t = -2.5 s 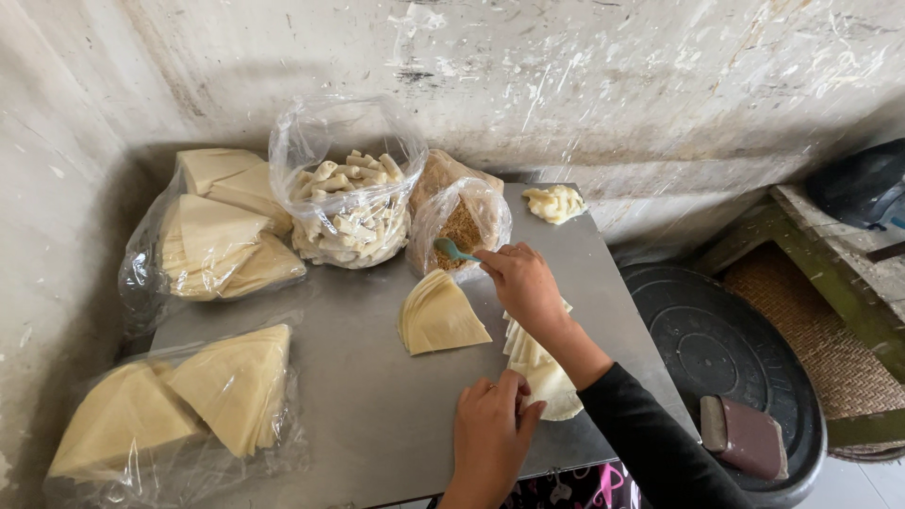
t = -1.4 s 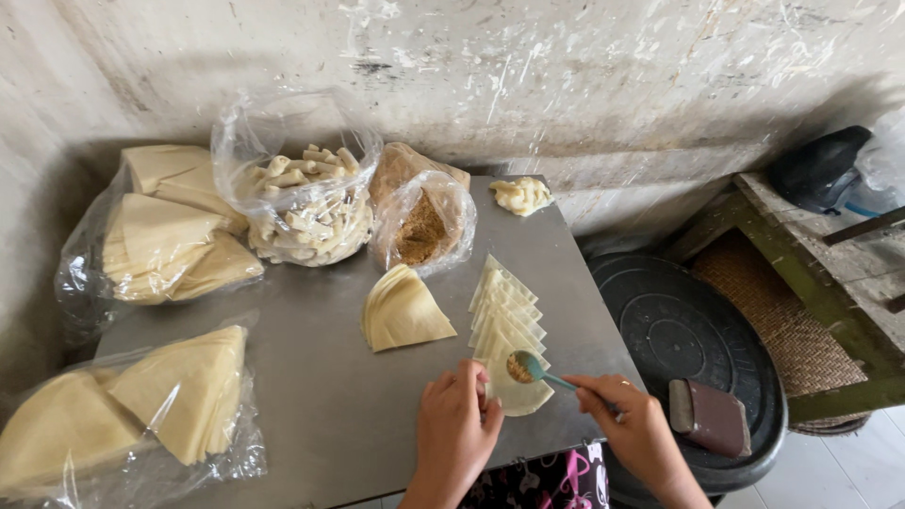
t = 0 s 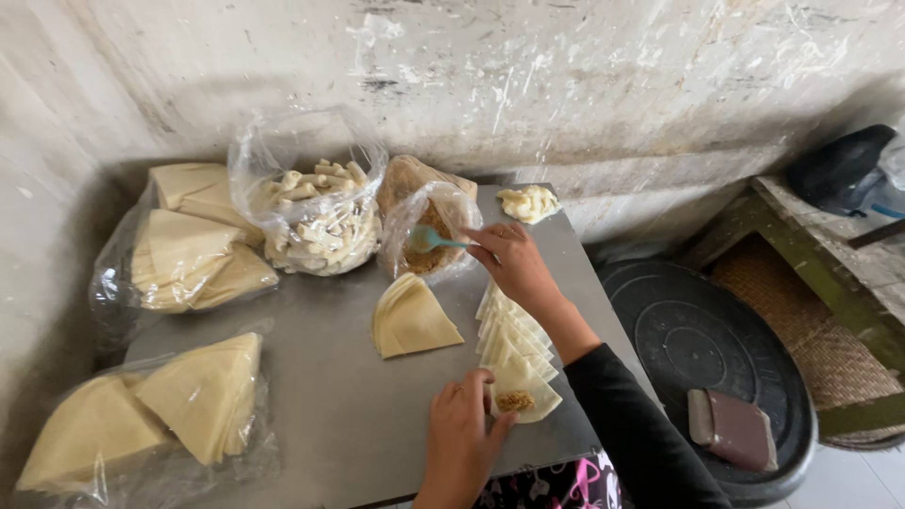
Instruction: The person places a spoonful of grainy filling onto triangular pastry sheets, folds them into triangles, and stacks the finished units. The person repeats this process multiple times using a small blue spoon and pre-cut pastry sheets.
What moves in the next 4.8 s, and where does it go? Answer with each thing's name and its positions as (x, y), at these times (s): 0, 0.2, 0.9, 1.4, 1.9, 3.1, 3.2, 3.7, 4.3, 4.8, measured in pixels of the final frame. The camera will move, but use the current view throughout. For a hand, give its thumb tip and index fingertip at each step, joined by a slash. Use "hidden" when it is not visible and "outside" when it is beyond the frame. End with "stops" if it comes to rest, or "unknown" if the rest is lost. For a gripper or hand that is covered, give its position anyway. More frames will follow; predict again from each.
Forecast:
triangular pastry sheet: (520, 393) (522, 393) (517, 384) (512, 377) (519, 384) (529, 337) (530, 311) (533, 305) hidden hidden
left hand: (514, 417)/(493, 381) (509, 418)/(493, 383) (507, 417)/(506, 408) (503, 391)/(503, 385) (513, 393)/(498, 393) (502, 381)/(479, 356) (501, 381)/(476, 357) (497, 382)/(480, 372) (498, 381)/(476, 364) (500, 385)/(477, 365)
right hand: (473, 250)/(468, 227) (513, 288)/(519, 270) (537, 410)/(541, 397) (522, 389)/(532, 377) (536, 397)/(540, 387) (547, 371)/(522, 326) (548, 352)/(523, 306) (542, 303)/(541, 283) (393, 195)/(398, 190) (467, 254)/(467, 244)

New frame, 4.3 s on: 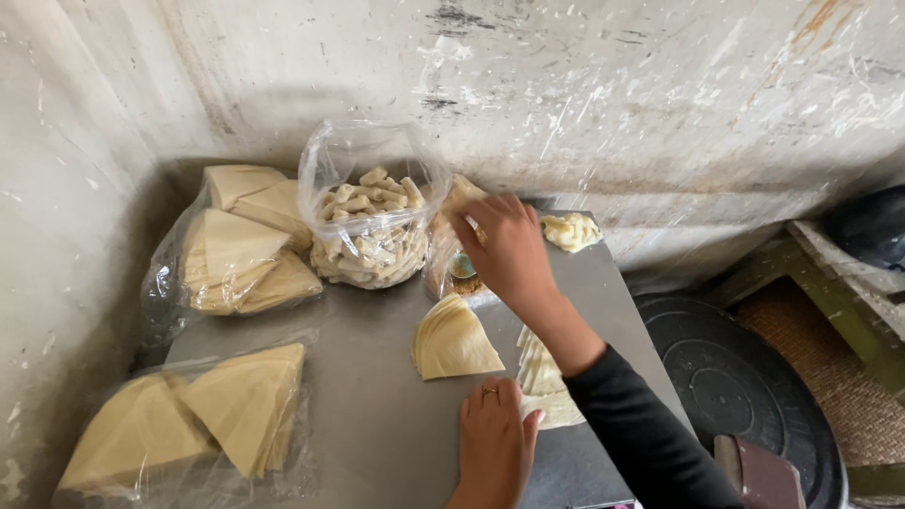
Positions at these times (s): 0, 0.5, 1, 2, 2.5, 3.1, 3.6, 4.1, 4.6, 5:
small blue spoon: (467, 266) (490, 267) (492, 273) (602, 399) (595, 398) (608, 383) (501, 272) stops
triangular pastry sheet: (552, 406) (552, 406) (552, 406) (569, 399) (569, 400) (567, 398) (570, 399) (569, 396) (566, 397) (564, 386)
left hand: (540, 415)/(519, 395) (542, 419)/(519, 395) (540, 417)/(519, 391) (538, 410)/(526, 408) (562, 417)/(536, 391) (552, 416)/(534, 390) (548, 420)/(534, 388) (552, 428)/(535, 384) (545, 431)/(546, 416) (538, 399)/(542, 394)
right hand: (455, 218)/(460, 213) (516, 279)/(516, 270) (509, 280)/(509, 269) (630, 419)/(627, 400) (628, 420)/(626, 400) (637, 398)/(633, 382) (528, 280)/(528, 255) (597, 414)/(610, 406) (578, 427)/(582, 402) (570, 403)/(570, 389)

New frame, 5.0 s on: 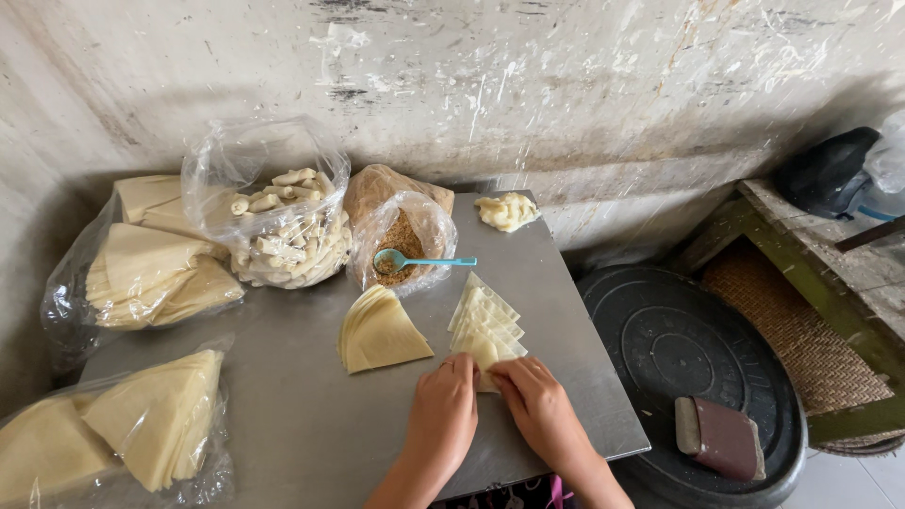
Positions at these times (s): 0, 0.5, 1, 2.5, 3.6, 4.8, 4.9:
triangular pastry sheet: (484, 368) (482, 369) (484, 373) (478, 406) (488, 398) hidden hidden
left hand: (468, 383)/(470, 378) (474, 390)/(472, 380) (480, 382)/(472, 378) (465, 414)/(462, 410) (446, 402)/(451, 364) (466, 378)/(452, 376) (467, 375)/(453, 377)
right hand: (494, 383)/(494, 370) (496, 379)/(507, 367) (497, 379)/(498, 370) (497, 415)/(491, 402) (525, 416)/(500, 390) (446, 267)/(445, 256) (450, 263)/(445, 251)

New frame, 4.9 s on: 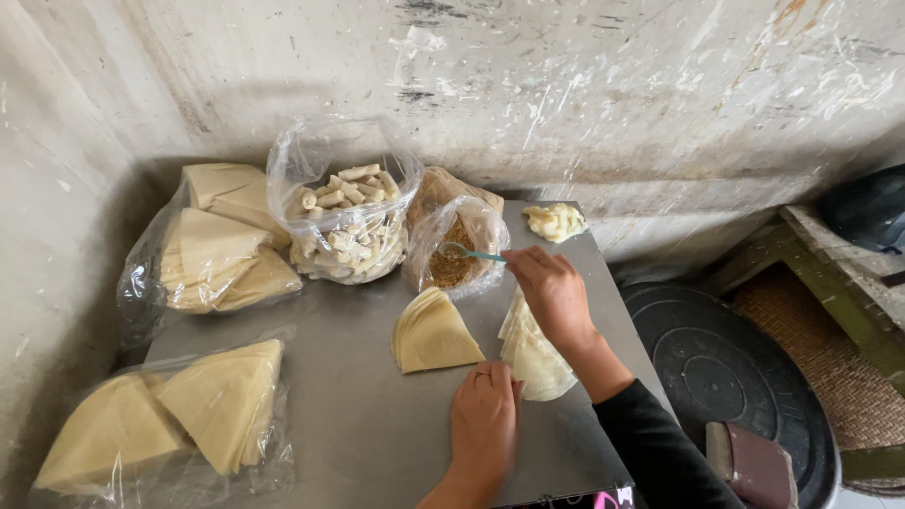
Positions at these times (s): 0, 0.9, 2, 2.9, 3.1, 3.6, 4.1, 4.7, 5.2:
small blue spoon: (478, 254) (479, 262) (532, 299) (567, 384) (579, 375) (542, 301) (382, 174) (498, 261) (485, 269)
left hand: (521, 383)/(507, 383) (524, 386)/(506, 368) (532, 387)/(511, 371) (548, 390)/(514, 363) (551, 396)/(516, 369) (548, 398)/(523, 360) (537, 396)/(525, 377) (539, 401)/(527, 365) (525, 399)/(523, 356)
right hand: (511, 270)/(506, 258) (511, 275)/(508, 260) (566, 317)/(565, 301) (612, 402)/(611, 383) (613, 398)/(610, 380) (583, 322)/(579, 305) (421, 186)/(423, 172) (528, 263)/(527, 251) (571, 390)/(588, 383)

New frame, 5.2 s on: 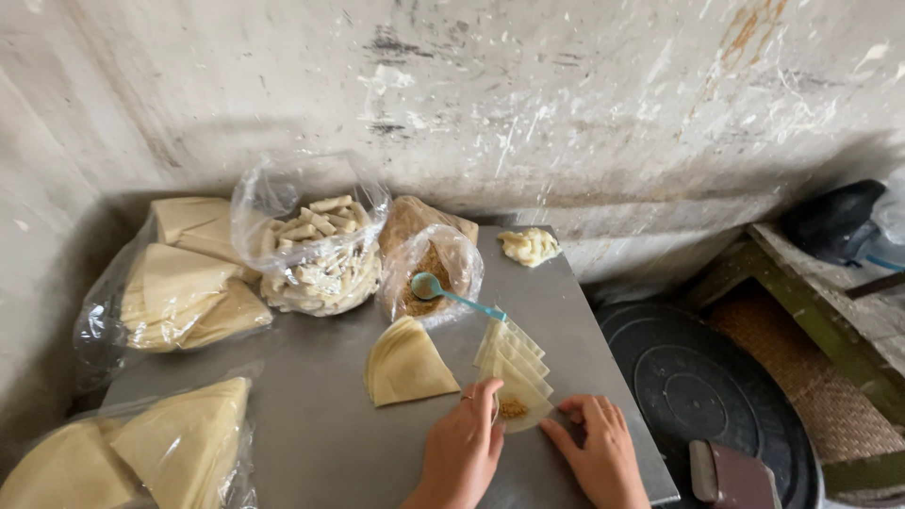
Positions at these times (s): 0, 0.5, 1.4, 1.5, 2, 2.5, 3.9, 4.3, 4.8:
triangular pastry sheet: (518, 402) (521, 398) (510, 384) (511, 387) (511, 392) (511, 388) (508, 432) (516, 407) hidden
left hand: (501, 429)/(496, 385) (502, 431)/(503, 422) (505, 405)/(499, 405) (501, 402)/(497, 396) (508, 412)/(495, 411) (502, 395)/(496, 394) (493, 450)/(478, 423) (496, 461)/(475, 451) (491, 456)/(475, 452)
right hand: (547, 417)/(563, 408) (544, 410)/(555, 402) (526, 412)/(526, 398) (520, 404)/(523, 393) (529, 410)/(531, 396) (522, 395)/(523, 381) (545, 440)/(519, 391) (532, 415)/(522, 385) (393, 223)/(397, 211)

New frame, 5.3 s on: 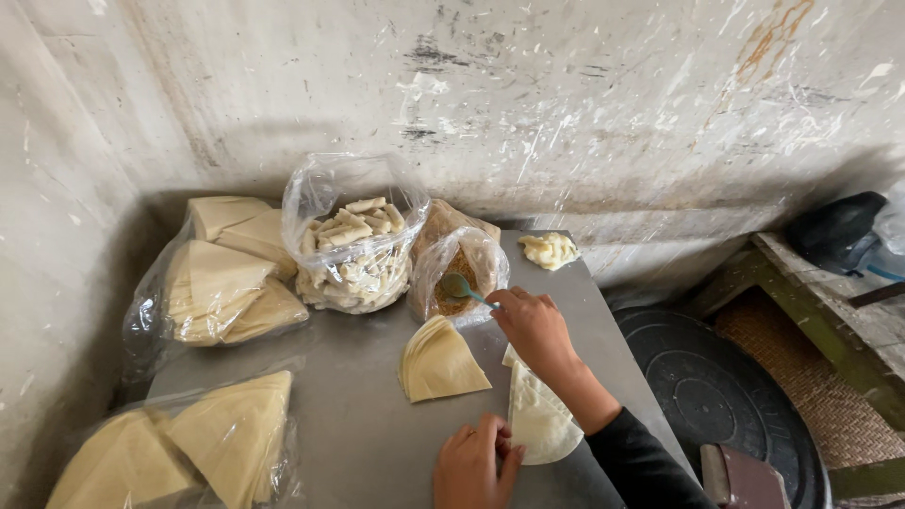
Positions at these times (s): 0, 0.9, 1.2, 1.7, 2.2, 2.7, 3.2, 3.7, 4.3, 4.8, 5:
small blue spoon: (474, 294) (521, 333) (569, 419) (565, 435) (571, 406) (474, 301) (490, 304) (569, 424) (567, 435) (572, 434) (575, 434)
left hand: (521, 447)/(504, 436) (521, 451)/(507, 435) (529, 448)/(504, 423) (527, 450)/(508, 424) (524, 457)/(511, 424) (521, 458)/(511, 425) (521, 463)/(509, 423) (541, 452)/(506, 410) stops
right hand: (495, 311)/(492, 300) (548, 349)/(542, 339) (598, 433)/(589, 421) (607, 456)/(600, 442) (603, 424)/(600, 409) (499, 309)/(493, 300) (518, 317)/(513, 306) (601, 440)/(591, 426) (602, 451)/(595, 439) (609, 452)/(601, 439) (612, 452)/(603, 439)

